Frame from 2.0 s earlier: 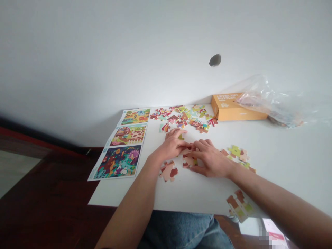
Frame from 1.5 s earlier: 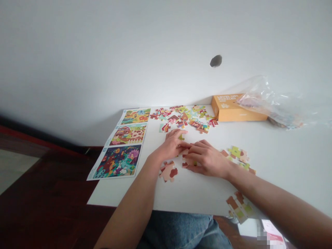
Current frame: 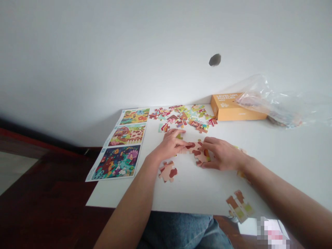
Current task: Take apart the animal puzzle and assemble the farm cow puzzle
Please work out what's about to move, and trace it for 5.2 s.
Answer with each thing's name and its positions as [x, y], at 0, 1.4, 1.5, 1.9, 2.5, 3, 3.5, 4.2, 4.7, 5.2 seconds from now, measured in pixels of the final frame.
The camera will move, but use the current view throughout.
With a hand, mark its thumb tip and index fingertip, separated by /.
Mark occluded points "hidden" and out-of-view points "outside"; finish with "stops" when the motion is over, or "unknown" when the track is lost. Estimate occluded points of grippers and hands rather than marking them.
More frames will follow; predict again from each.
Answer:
pink cow-spot puzzle piece: [168, 172] [168, 172] [168, 172] [168, 172] [180, 171] [180, 172] [187, 178] [190, 171] [189, 156] [188, 159]
right hand: [202, 166]/[202, 154] [203, 152]/[204, 156] [202, 154]/[205, 158] [193, 174]/[184, 164] [191, 179]/[190, 171] [190, 181]/[182, 175] [196, 184]/[193, 181] [193, 186]/[186, 163] [186, 166]/[188, 153] [192, 168]/[188, 156]

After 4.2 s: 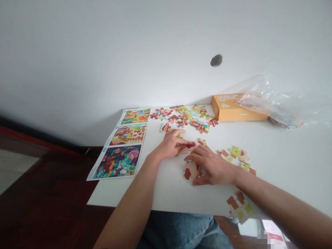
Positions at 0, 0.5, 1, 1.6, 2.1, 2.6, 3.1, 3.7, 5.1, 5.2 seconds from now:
pink cow-spot puzzle piece: [190, 171] [189, 156] [189, 159] [189, 158] [191, 158] [190, 159] [193, 158] stops
cow legs and fence puzzle piece: [240, 207] [240, 207] [240, 207] [240, 207] [240, 207] [240, 207] [240, 207] [240, 207] [228, 168] [225, 168]
left hand: [186, 144]/[192, 143] [185, 145]/[191, 144] [184, 145]/[192, 144] [185, 149]/[191, 145] [187, 149]/[191, 145] [188, 152]/[191, 145] [187, 148]/[191, 143] [178, 138]/[184, 139] [175, 139]/[186, 140] [175, 139]/[186, 139]
right hand: [194, 186]/[186, 163] [186, 166]/[188, 153] [193, 168]/[189, 156] [192, 166]/[187, 153] [193, 166]/[189, 154] [205, 155]/[197, 155] [207, 147]/[199, 146] [230, 145]/[235, 140] [232, 180]/[225, 162] [230, 178]/[225, 164]

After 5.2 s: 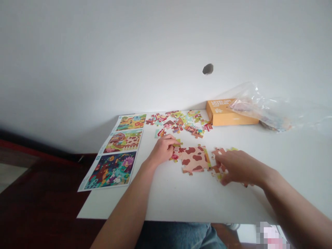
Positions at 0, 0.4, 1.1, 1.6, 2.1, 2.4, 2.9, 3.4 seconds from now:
pink cow-spot puzzle piece: [188, 164] [188, 164] [188, 164] [188, 164] [192, 166] [193, 166] [196, 163] [195, 162]
cow legs and fence puzzle piece: [220, 173] [218, 175] [215, 174] [197, 154] [171, 138] [167, 142] [172, 143] [194, 140]
left hand: [171, 144]/[182, 145] [171, 145]/[181, 145] [170, 145]/[182, 145] [179, 146]/[185, 144] [172, 139]/[175, 134] [165, 137]/[167, 137] [170, 140]/[173, 137] [185, 153]/[187, 142]
right hand: [226, 183]/[221, 169] [224, 175]/[223, 174] [218, 177]/[215, 169] [200, 150]/[199, 146] [196, 160]/[191, 152] [197, 158]/[194, 154] [191, 171]/[184, 155] [203, 140]/[202, 139]

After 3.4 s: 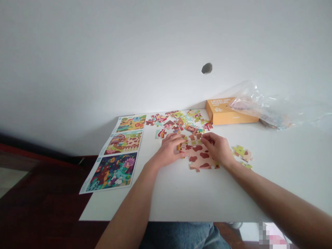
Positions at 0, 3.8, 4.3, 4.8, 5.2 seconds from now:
cow legs and fence puzzle piece: [195, 140] hidden hidden [163, 167] [179, 156]

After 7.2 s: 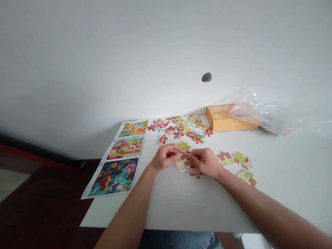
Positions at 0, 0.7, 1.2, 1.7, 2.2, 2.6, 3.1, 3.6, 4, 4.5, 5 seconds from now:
cow legs and fence puzzle piece: [183, 162] [183, 165] [184, 169] [184, 168] [194, 167] [194, 164] [196, 174] [194, 175] [194, 175] [196, 176] [197, 177]
left hand: [181, 157]/[182, 154] [182, 160]/[179, 160] [183, 164]/[184, 164] [183, 162]/[184, 161] [189, 162]/[195, 158] [185, 162]/[188, 160] [182, 160]/[188, 159] stops
right hand: [189, 155]/[191, 164] [194, 151]/[195, 158] [193, 153]/[194, 158] [193, 159]/[193, 160] [197, 162]/[201, 166] [198, 160]/[199, 163] [202, 168]/[197, 168] [201, 158]/[198, 160] [196, 179]/[194, 169] [197, 183]/[193, 169] [200, 185]/[198, 172]

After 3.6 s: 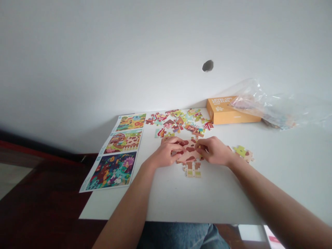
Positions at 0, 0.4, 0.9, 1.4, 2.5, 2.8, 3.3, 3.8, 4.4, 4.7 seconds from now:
cow legs and fence puzzle piece: [193, 169] [193, 169] [195, 169] [196, 170] [199, 167] [193, 169] [186, 170] stops
left hand: [181, 154]/[187, 153] [181, 154]/[188, 152] [182, 154]/[187, 152] [181, 154]/[187, 151] [181, 154]/[187, 152] [181, 154]/[187, 152] [182, 154]/[187, 153] [182, 157]/[188, 152] [184, 159]/[188, 153] [184, 160]/[188, 153]
right hand: [201, 152]/[197, 154] [195, 173]/[193, 162] [196, 176]/[192, 163] [200, 178]/[197, 165] [201, 173]/[199, 162] [196, 175]/[191, 163] [189, 178]/[187, 161] [192, 176]/[189, 164] [199, 162]/[191, 156] [201, 164]/[190, 162]

